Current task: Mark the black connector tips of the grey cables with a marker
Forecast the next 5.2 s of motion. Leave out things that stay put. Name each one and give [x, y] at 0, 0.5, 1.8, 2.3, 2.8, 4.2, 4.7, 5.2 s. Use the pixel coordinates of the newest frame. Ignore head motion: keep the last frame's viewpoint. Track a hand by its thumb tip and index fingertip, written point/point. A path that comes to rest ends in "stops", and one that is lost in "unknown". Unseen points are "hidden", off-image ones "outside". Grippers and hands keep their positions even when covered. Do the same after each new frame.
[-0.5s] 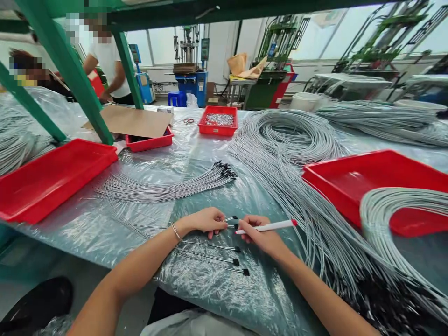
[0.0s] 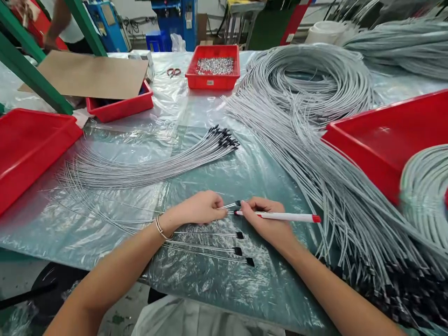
white marker with red ends: [279, 217] [279, 218] [327, 219] [283, 216] [278, 221] [291, 236] [283, 270] [283, 267]
small bunch of grey cables with black tips: [226, 207] [225, 208] [231, 214] [229, 219] [229, 220] [222, 245] hidden hidden
small bunch of grey cables with black tips: hidden hidden hidden hidden hidden hidden [211, 155] [205, 139]
left hand: [230, 213]/[217, 218] [229, 212]/[217, 218] [240, 214]/[237, 226] [233, 220]/[227, 224] [232, 221]/[227, 226] [214, 170]/[206, 166] [215, 164]/[201, 168] [212, 146]/[205, 151]
right hand: [241, 204]/[249, 218] [241, 207]/[248, 220] [279, 197]/[270, 211] [245, 204]/[251, 221] [242, 210]/[252, 225] [248, 210]/[232, 215] [231, 266]/[224, 274] [234, 260]/[223, 264]

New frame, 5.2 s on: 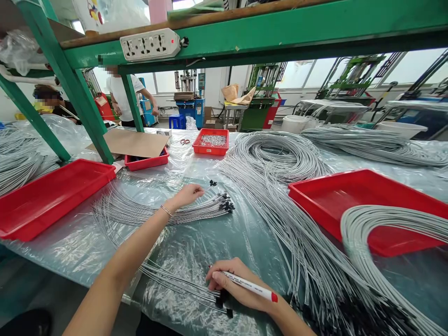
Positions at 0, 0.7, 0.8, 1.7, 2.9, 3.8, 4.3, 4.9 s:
white marker with red ends: [250, 286] [266, 269] [270, 262] [260, 257] [275, 256] [256, 253] [267, 250] [255, 254]
small bunch of grey cables with black tips: [203, 188] [229, 253] [231, 249] [219, 244] stops
left hand: [207, 193]/[203, 196] [234, 261]/[231, 270] [236, 257]/[231, 264] [221, 248]/[211, 251] [223, 243]/[220, 252] [220, 249]/[215, 256] [221, 247]/[213, 254] [221, 248]/[210, 252]
right hand: [214, 274]/[208, 284] [239, 227]/[224, 231] [241, 222]/[227, 225] [230, 244]/[237, 258] [243, 235]/[245, 242] [230, 241]/[238, 256] [238, 234]/[239, 248] [229, 240]/[235, 255]

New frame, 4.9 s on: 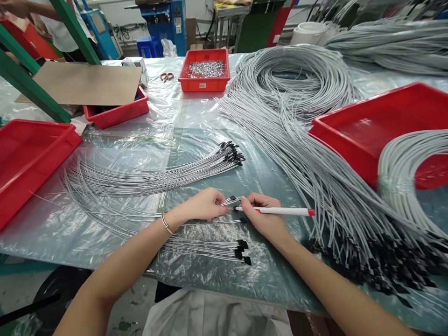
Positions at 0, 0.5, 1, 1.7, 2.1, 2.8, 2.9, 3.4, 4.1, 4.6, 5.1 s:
white marker with red ends: [276, 210] [275, 211] [285, 207] [294, 207] [275, 205] [288, 200] [303, 199] [309, 202] [305, 221] [303, 202] [283, 202]
small bunch of grey cables with black tips: [225, 203] [226, 203] [226, 202] [230, 207] [229, 208] [233, 213] [237, 229] [231, 232] [231, 232] hidden hidden
small bunch of grey cables with black tips: hidden hidden hidden hidden hidden hidden hidden [214, 153] [242, 201] [231, 195] [230, 196]
left hand: [233, 210]/[219, 215] [233, 209]/[218, 213] [234, 210]/[218, 215] [235, 207]/[229, 213] [235, 208]/[226, 214] [237, 212]/[226, 220] [241, 229]/[223, 236] [223, 163]/[214, 164] [254, 211]/[236, 214] [236, 198]/[228, 208] [235, 204]/[219, 205]
right hand: [241, 199]/[249, 212] [240, 202]/[249, 215] [248, 197]/[254, 212] [253, 191]/[253, 206] [242, 197]/[251, 211] [252, 190]/[255, 204] [262, 185]/[263, 200] [272, 184]/[268, 199] [275, 181]/[252, 176] [262, 185]/[259, 199] [249, 194]/[259, 208]

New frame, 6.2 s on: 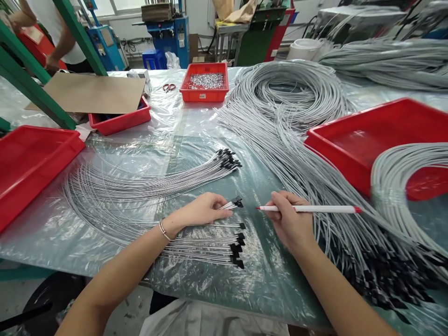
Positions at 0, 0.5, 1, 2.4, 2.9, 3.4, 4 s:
white marker with red ends: [311, 209] [299, 212] [279, 211] [279, 235] [297, 233] [309, 237] [315, 233]
small bunch of grey cables with black tips: [228, 205] [225, 203] [227, 206] [227, 201] [233, 206] [236, 209] [239, 212]
left hand: [236, 213]/[221, 217] [236, 211]/[223, 215] [235, 216]/[217, 216] [239, 211]/[222, 217] [244, 215]/[229, 222] [246, 220]/[232, 226] [249, 223]/[235, 229]
right hand: [270, 193]/[273, 211] [262, 196]/[262, 212] [246, 199]/[249, 214] [249, 213]/[244, 206] [250, 204]/[257, 222] [254, 206]/[262, 227] [255, 208]/[265, 230]

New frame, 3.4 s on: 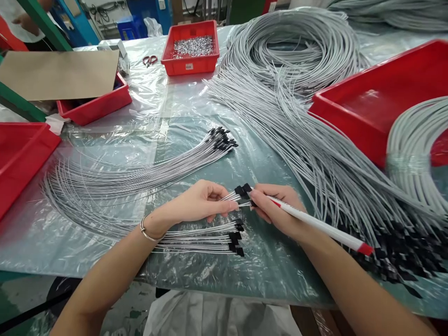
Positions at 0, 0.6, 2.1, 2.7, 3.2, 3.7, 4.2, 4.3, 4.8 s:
white marker with red ends: [315, 222] [323, 218] [309, 228] [319, 227] [325, 228] [326, 230] [308, 221] [321, 206] [279, 198]
small bunch of grey cables with black tips: [230, 197] [233, 199] [233, 198] [234, 199] [235, 200] [235, 201] [227, 192] [221, 188] [220, 194]
left hand: [242, 209]/[227, 216] [244, 213]/[229, 219] [246, 208]/[231, 214] [245, 210]/[236, 221] [245, 210]/[241, 220] [247, 212]/[242, 222] [237, 199]/[222, 208] [233, 196]/[217, 204] [226, 201]/[209, 204]
right hand: [250, 192]/[260, 213] [251, 194]/[264, 216] [253, 203]/[252, 204] [250, 195]/[265, 220] [251, 198]/[266, 219] [251, 199]/[264, 220] [258, 188]/[249, 194] [286, 172]/[259, 173] [237, 192]/[247, 205]

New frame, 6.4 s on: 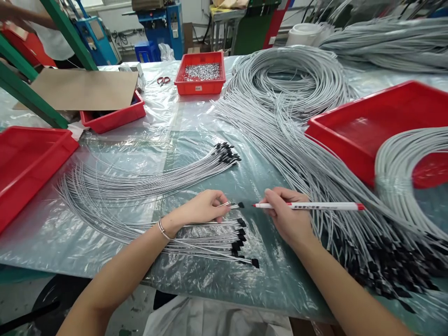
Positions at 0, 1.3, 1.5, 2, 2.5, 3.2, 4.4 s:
white marker with red ends: [309, 206] [289, 200] [302, 202] [288, 205] [279, 207] [292, 202] [298, 212]
small bunch of grey cables with black tips: [229, 205] [225, 206] [223, 205] [231, 210] [231, 210] [231, 227] [231, 227]
left hand: [236, 208]/[230, 210] [232, 212]/[223, 218] [231, 210]/[214, 218] [237, 211]/[228, 217] [234, 210]/[227, 216] [235, 218]/[229, 224] [214, 157]/[210, 162]
right hand: [263, 191]/[262, 207] [251, 193]/[254, 207] [261, 190]/[266, 206] [249, 194]/[251, 209] [243, 200]/[251, 213] [253, 191]/[254, 205] [278, 180]/[269, 172]

